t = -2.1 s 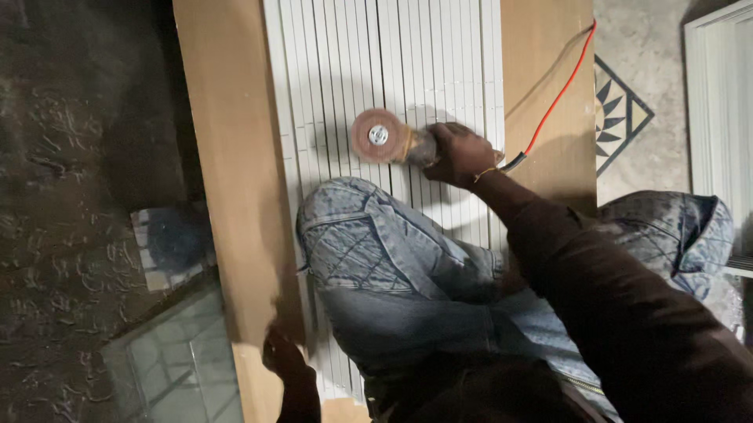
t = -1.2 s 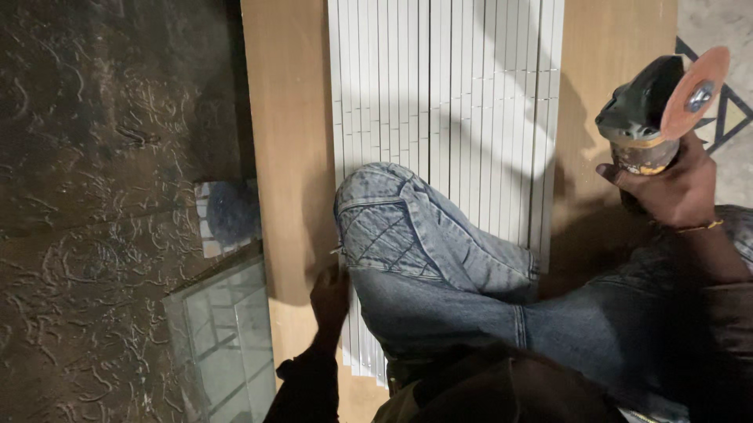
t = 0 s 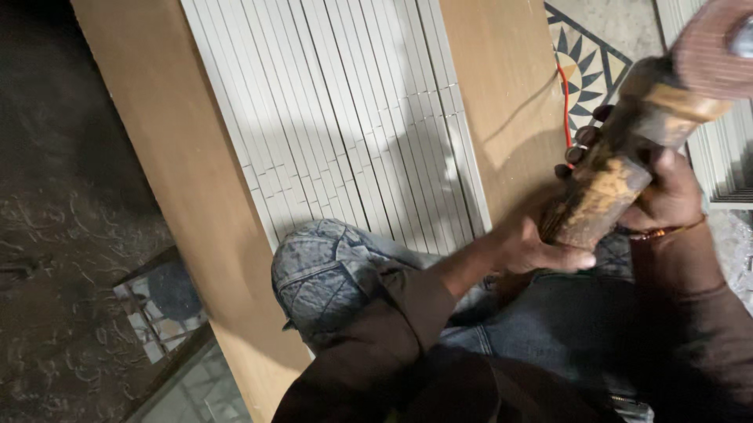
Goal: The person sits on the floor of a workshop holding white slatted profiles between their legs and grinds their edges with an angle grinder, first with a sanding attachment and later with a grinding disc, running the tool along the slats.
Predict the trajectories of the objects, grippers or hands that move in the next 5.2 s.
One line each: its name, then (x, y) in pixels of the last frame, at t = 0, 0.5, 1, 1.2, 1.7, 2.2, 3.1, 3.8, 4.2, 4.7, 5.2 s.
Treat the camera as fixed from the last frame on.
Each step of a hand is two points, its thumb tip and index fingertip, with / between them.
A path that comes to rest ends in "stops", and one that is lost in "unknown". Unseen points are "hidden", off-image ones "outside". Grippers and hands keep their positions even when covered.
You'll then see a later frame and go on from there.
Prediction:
yellow angle grinder: (635, 139) (563, 161) (550, 155) (538, 148) (520, 136) (515, 138) (519, 138) stops
left hand: (587, 265)/(588, 209) (567, 262)/(531, 190) (556, 260)/(525, 195) (562, 245)/(526, 189) (551, 212)/(523, 193) (548, 202)/(529, 195) (554, 200)/(536, 196) (557, 201)/(532, 200) (559, 200)/(529, 198) (565, 195)/(548, 193) (560, 195)/(543, 194)
right hand: (656, 151)/(605, 121) (560, 151)/(548, 137) (541, 149)/(530, 143) (523, 143)/(518, 136) (506, 138)/(496, 119) (505, 145)/(498, 126) (509, 143)/(503, 125) (509, 143)/(502, 124) (511, 141)/(504, 123) stops

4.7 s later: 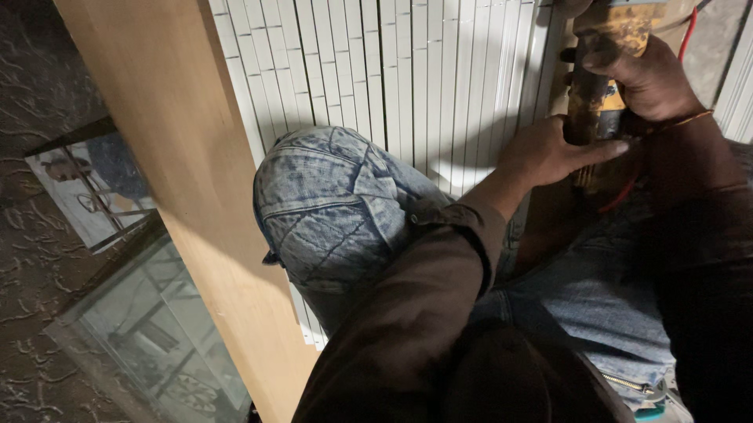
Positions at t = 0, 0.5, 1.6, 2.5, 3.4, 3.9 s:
left hand: (623, 154)/(593, 145) (621, 153)/(589, 145) (627, 156)/(580, 138) stops

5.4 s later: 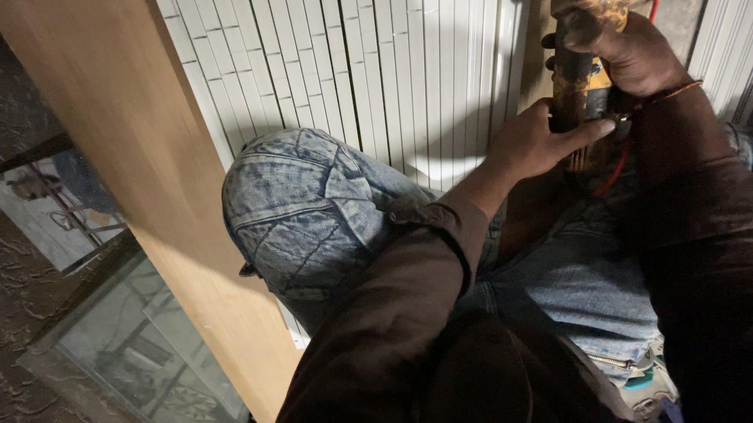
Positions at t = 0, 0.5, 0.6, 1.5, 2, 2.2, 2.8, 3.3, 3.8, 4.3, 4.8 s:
yellow angle grinder: (582, 40) (582, 39) (583, 39) (584, 36) (584, 34) (595, 29) (562, 54) (563, 52) (563, 50) (565, 44) (566, 44)
left hand: (605, 133)/(558, 126) (605, 133)/(558, 125) (605, 133)/(557, 125) (608, 130)/(564, 115) (606, 129)/(563, 119) (614, 131)/(574, 111) (591, 141)/(545, 109) (593, 135)/(547, 98) (598, 131)/(543, 95) stops
right hand: (572, 42)/(562, 26) (572, 43)/(558, 19) (572, 43)/(560, 23) (575, 40)/(565, 20) (573, 38)/(561, 21) (589, 36)/(576, 6) (550, 54)/(540, 31) (551, 50)/(543, 22) (550, 49)/(536, 19) (554, 45)/(540, 21) (553, 42)/(540, 23)

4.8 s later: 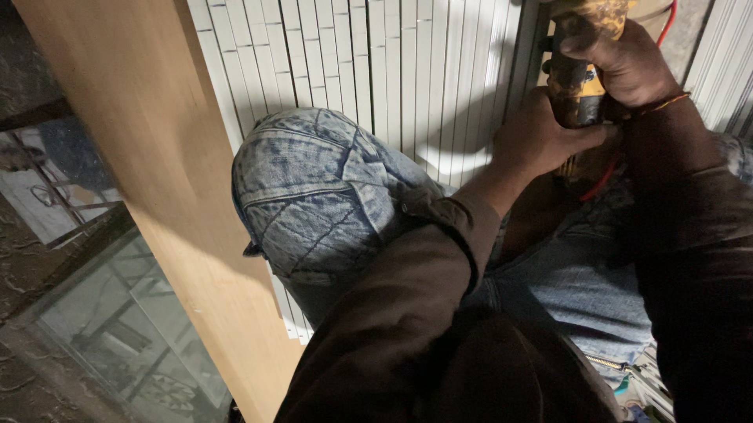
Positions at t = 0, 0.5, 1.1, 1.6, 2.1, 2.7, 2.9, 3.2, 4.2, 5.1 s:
right hand: (570, 46)/(558, 26) (572, 48)/(560, 27) (573, 47)/(563, 21) (583, 53)/(573, 27) (583, 55)/(573, 33) (581, 54)/(570, 23) (582, 51)/(571, 24) (583, 53)/(575, 31) (580, 48)/(573, 30) (588, 46)/(575, 20)

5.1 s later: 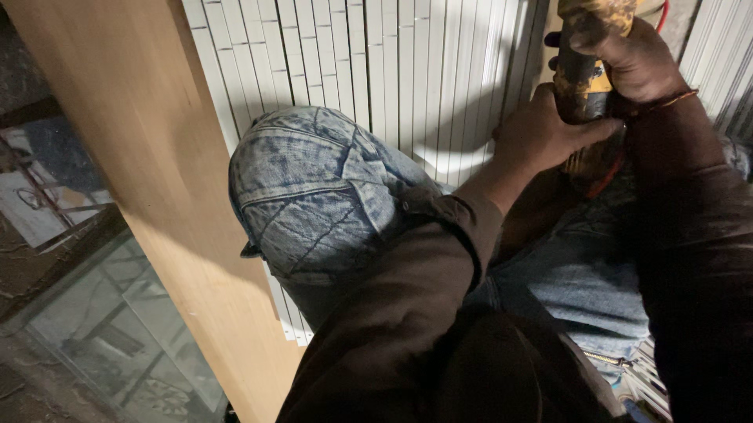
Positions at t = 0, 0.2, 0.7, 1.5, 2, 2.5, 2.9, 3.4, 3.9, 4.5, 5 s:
yellow angle grinder: (588, 46) (599, 45) (568, 46) (567, 49) (568, 45) (568, 43) (569, 42) (569, 40) (581, 47) stops
left hand: (615, 130)/(559, 96) (616, 136)/(561, 98) (589, 139)/(532, 94) (595, 137)/(529, 94) (600, 137)/(531, 89) (597, 136)/(532, 94) (600, 134)/(536, 89) (600, 133)/(538, 93) (604, 142)/(545, 97) (604, 140)/(545, 96) (610, 132)/(545, 96)
right hand: (583, 44)/(570, 19) (596, 44)/(583, 22) (554, 47)/(546, 25) (554, 47)/(545, 23) (554, 47)/(544, 16) (556, 44)/(546, 17) (559, 40)/(549, 27) (560, 41)/(553, 26) (572, 47)/(559, 24) (572, 49)/(564, 30) (569, 45)/(557, 28)

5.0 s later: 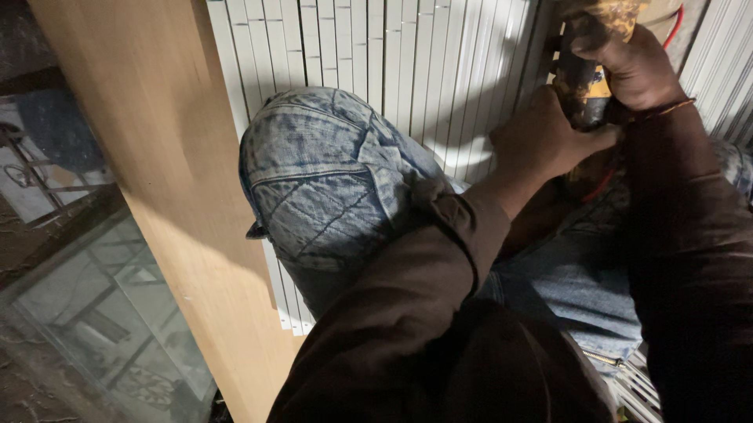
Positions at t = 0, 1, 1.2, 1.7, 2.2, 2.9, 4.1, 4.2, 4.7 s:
yellow angle grinder: (592, 47) (589, 47) (589, 47) (590, 46) (613, 44) (570, 52) (566, 49) stops
left hand: (618, 136)/(555, 98) (598, 91)/(545, 108) (598, 93)/(542, 109) (598, 92)/(538, 107) (617, 134)/(596, 90) (504, 153)/(509, 113) (509, 162)/(507, 116) (506, 166)/(503, 127) (489, 188)/(501, 137)
right hand: (583, 47)/(571, 29) (585, 44)/(576, 36) (586, 43)/(577, 31) (583, 42)/(580, 39) (618, 34)/(602, 25) (559, 40)/(553, 19) (562, 37)/(551, 19) (561, 34)/(553, 15) (565, 34)/(556, 22)

